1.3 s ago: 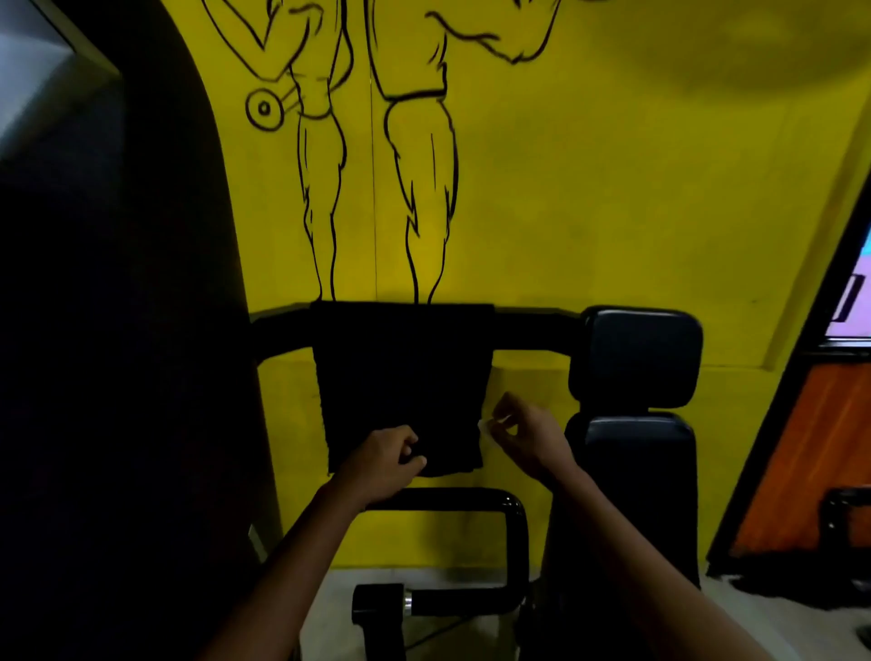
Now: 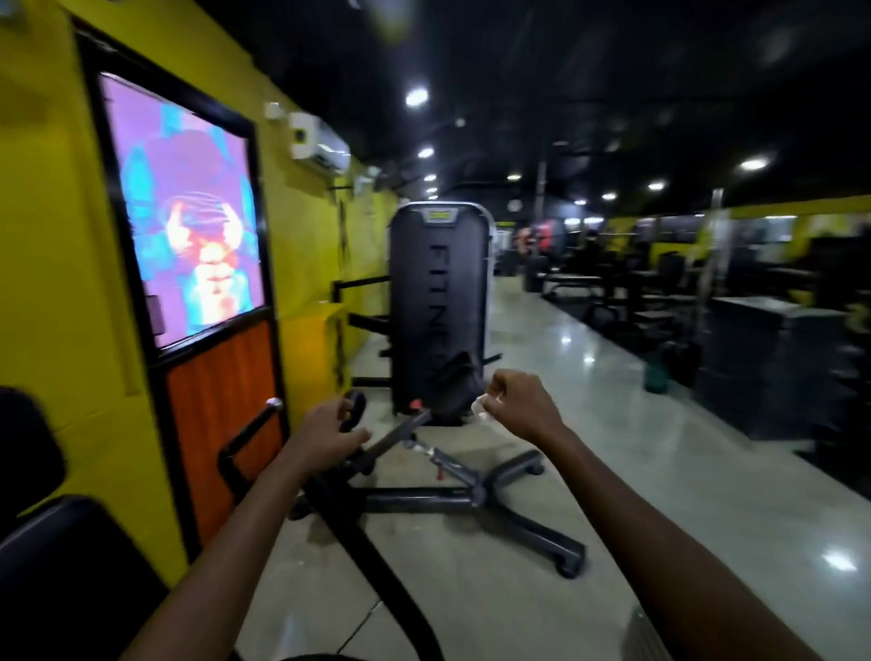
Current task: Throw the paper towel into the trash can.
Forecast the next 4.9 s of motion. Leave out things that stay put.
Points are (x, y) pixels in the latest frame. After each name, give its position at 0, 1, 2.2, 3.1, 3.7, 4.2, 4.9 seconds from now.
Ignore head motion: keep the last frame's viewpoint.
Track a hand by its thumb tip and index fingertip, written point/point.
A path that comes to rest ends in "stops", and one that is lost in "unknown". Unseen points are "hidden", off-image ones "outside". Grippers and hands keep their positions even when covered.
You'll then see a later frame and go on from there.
crumpled white paper towel: (479, 406) outside outside outside (820, 305) (784, 297) (739, 291)
left hand: (379, 427)/(361, 405) (839, 449)/(797, 426) outside (838, 320)/(825, 317) (784, 305)/(773, 302) (753, 298)/(745, 296) (717, 293)/(712, 293)
right hand: (499, 398)/(503, 400) outside outside outside (824, 301)/(825, 302) (786, 293)/(787, 293) (739, 289)/(741, 289)

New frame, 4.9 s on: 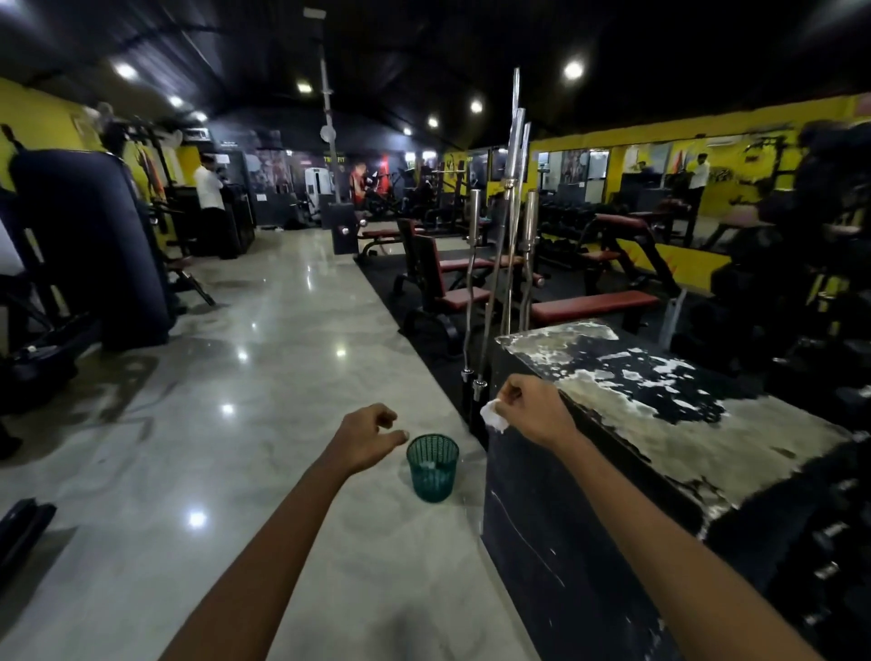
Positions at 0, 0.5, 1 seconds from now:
crumpled white paper towel: (493, 416) (452, 356) (435, 359)
left hand: (408, 434)/(396, 420) (408, 365)/(400, 363) (408, 365)/(403, 365)
right hand: (494, 404)/(501, 406) (453, 350)/(455, 350) (439, 358)/(442, 355)

